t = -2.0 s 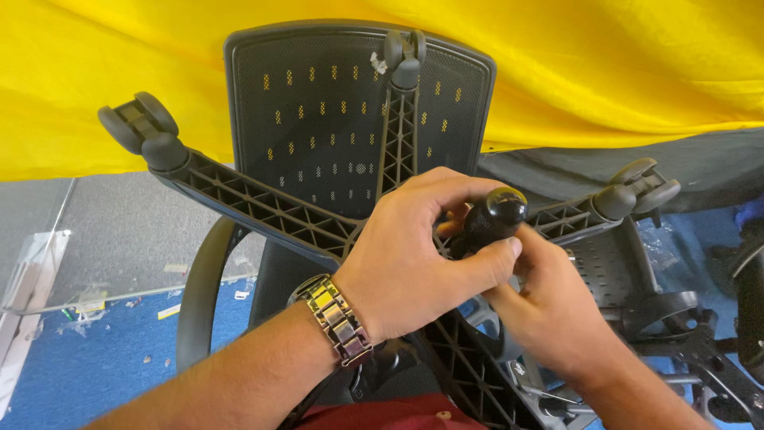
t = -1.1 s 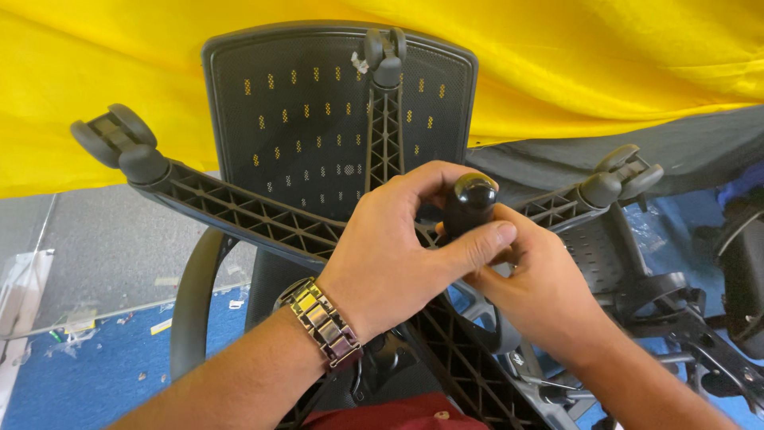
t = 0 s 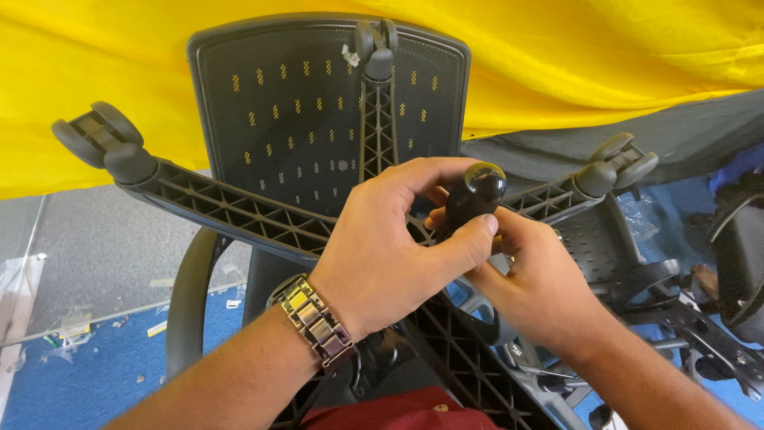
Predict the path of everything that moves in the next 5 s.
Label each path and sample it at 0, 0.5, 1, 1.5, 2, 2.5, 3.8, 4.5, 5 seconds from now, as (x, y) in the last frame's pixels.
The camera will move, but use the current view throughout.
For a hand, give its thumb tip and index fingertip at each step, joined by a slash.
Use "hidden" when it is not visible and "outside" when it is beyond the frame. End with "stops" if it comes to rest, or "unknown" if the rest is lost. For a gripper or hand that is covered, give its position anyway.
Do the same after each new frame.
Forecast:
black-handled screwdriver: (473, 201) (473, 203) (471, 203) (464, 203) (464, 192) (470, 184) (525, 157) (484, 184) (474, 180)
left hand: (488, 230)/(482, 174) (501, 231)/(484, 179) (506, 233)/(488, 189) (495, 228)/(477, 176) (499, 223)/(480, 161) (480, 210)/(490, 156) (454, 187)/(460, 179) (481, 202)/(472, 155) (485, 187)/(490, 134)
right hand: (459, 257)/(450, 225) (458, 258)/(447, 217) (453, 254)/(448, 199) (452, 250)/(449, 212) (458, 247)/(452, 209) (456, 237)/(452, 199) (490, 194)/(488, 154) (454, 230)/(456, 211) (461, 228)/(460, 204)

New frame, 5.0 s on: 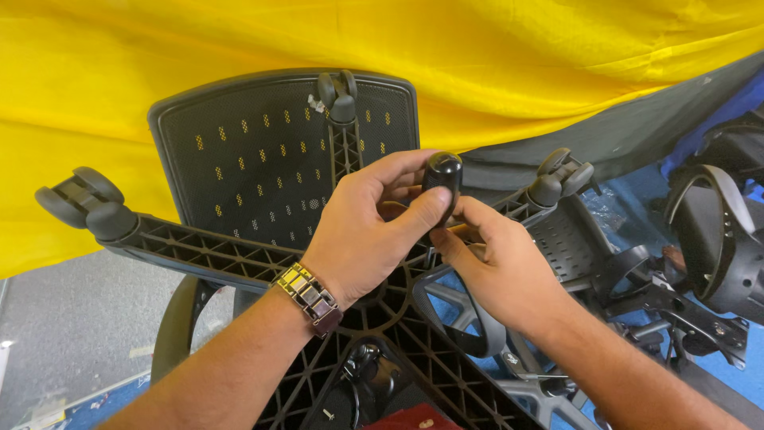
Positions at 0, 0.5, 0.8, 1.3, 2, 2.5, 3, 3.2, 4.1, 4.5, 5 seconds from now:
left hand: (447, 196)/(445, 153) (448, 208)/(437, 160) (448, 208)/(440, 159) (459, 211)/(440, 160) (457, 215)/(435, 170) (458, 208)/(437, 167) (456, 207)/(438, 160) (453, 202)/(439, 158) (462, 203)/(441, 154) (466, 204)/(449, 156) (461, 201)/(448, 158)
right hand: (436, 237)/(432, 217) (436, 236)/(433, 214) (437, 233)/(432, 215) (436, 244)/(432, 220) (432, 246)/(436, 216) (425, 244)/(433, 222) (423, 241)/(431, 218) (428, 241)/(432, 215) (426, 242)/(434, 206) (436, 243)/(448, 225) (436, 244)/(440, 224)

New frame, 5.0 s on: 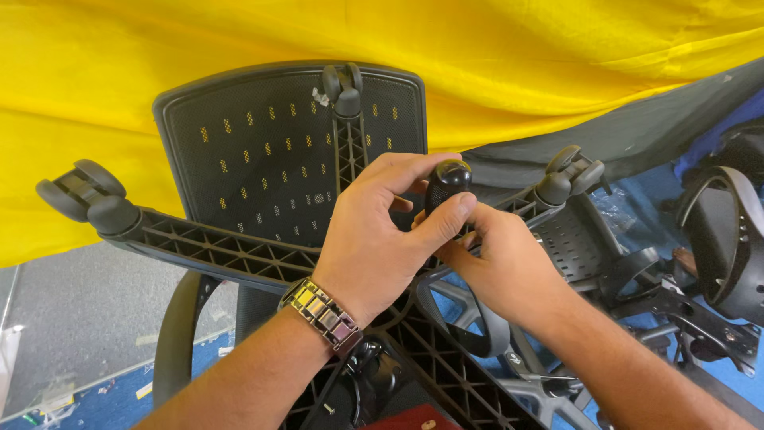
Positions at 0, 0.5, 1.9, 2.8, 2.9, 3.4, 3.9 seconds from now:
black-handled screwdriver: (445, 191) (434, 184) (425, 186) (432, 184) (431, 190) (432, 183) (431, 184)
left hand: (469, 207)/(456, 160) (458, 201)/(444, 157) (452, 209)/(436, 157) (448, 199)/(437, 152) (463, 204)/(440, 154) (457, 192)/(440, 144) (460, 199)/(440, 152)
right hand: (441, 247)/(445, 226) (430, 244)/(443, 234) (421, 247)/(432, 223) (426, 247)/(432, 228) (420, 250)/(436, 235) (424, 250)/(445, 239) (419, 245)/(426, 231)

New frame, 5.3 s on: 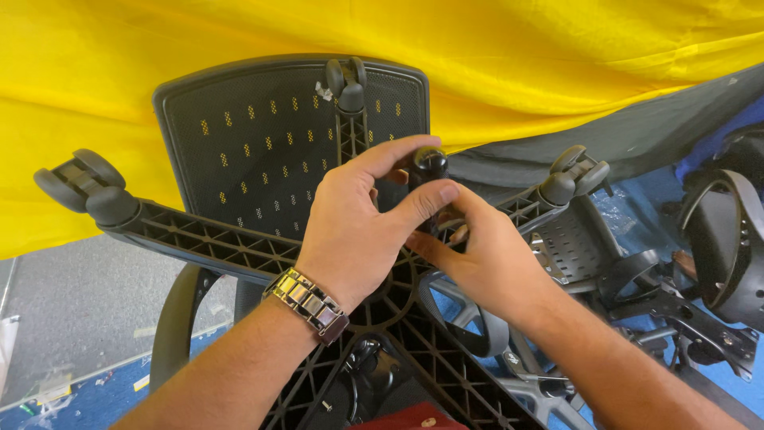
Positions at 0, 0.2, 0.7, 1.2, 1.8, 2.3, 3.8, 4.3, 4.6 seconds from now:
left hand: (453, 193)/(437, 143) (445, 189)/(430, 138) (453, 195)/(432, 143) (445, 191)/(434, 140) (445, 187)/(430, 139) (438, 180)/(431, 134) (452, 190)/(432, 137) (452, 188)/(432, 147) (443, 177)/(432, 135)
right hand: (409, 241)/(421, 196) (419, 236)/(424, 221) (423, 238)/(427, 215) (420, 230)/(420, 210) (420, 237)/(421, 216) (422, 234)/(421, 216) (413, 241)/(419, 211) (410, 244)/(420, 213) (418, 232)/(420, 211)

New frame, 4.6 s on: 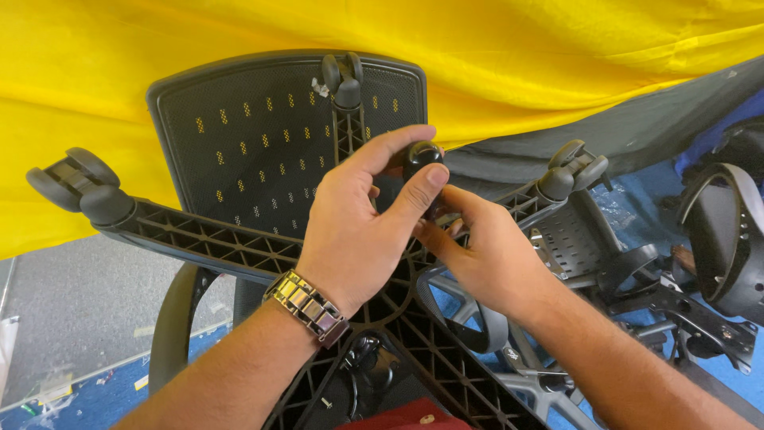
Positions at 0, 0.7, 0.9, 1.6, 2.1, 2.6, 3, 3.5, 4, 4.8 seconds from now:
black-handled screwdriver: (421, 171) (427, 180) (430, 183) (436, 176) (431, 179) (433, 186) (428, 178) (431, 175) (437, 176) (437, 183)
left hand: (444, 175)/(432, 133) (465, 196)/(444, 145) (465, 198)/(446, 150) (462, 189)/(444, 136) (462, 193)/(442, 147) (473, 200)/(454, 152) (463, 192)/(443, 145) (455, 185)/(447, 143) (455, 190)/(445, 142) (467, 204)/(445, 148)
right hand: (418, 231)/(420, 210) (420, 241)/(427, 217) (416, 248)/(434, 217) (419, 239)/(427, 204) (416, 244)/(430, 209) (421, 245)/(420, 229) (422, 240)/(436, 214) (426, 241)/(430, 221) (424, 242)/(424, 213) (421, 239)/(420, 178)

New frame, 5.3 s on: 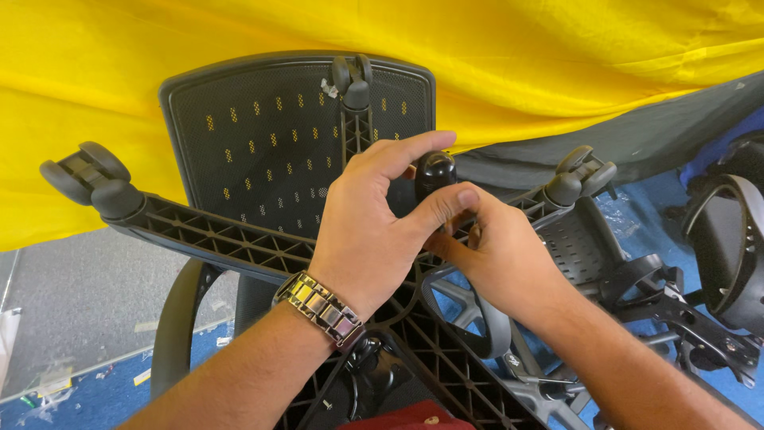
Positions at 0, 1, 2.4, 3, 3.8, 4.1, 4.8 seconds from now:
left hand: (475, 199)/(451, 138) (460, 192)/(446, 143) (471, 194)/(442, 155) (482, 205)/(458, 161) (472, 199)/(457, 150) (471, 203)/(451, 151) (479, 197)/(460, 162)
right hand: (428, 243)/(447, 226) (438, 243)/(437, 216) (419, 247)/(446, 220) (426, 244)/(430, 192) (430, 242)/(434, 212) (429, 241)/(443, 213) (434, 249)/(449, 210)

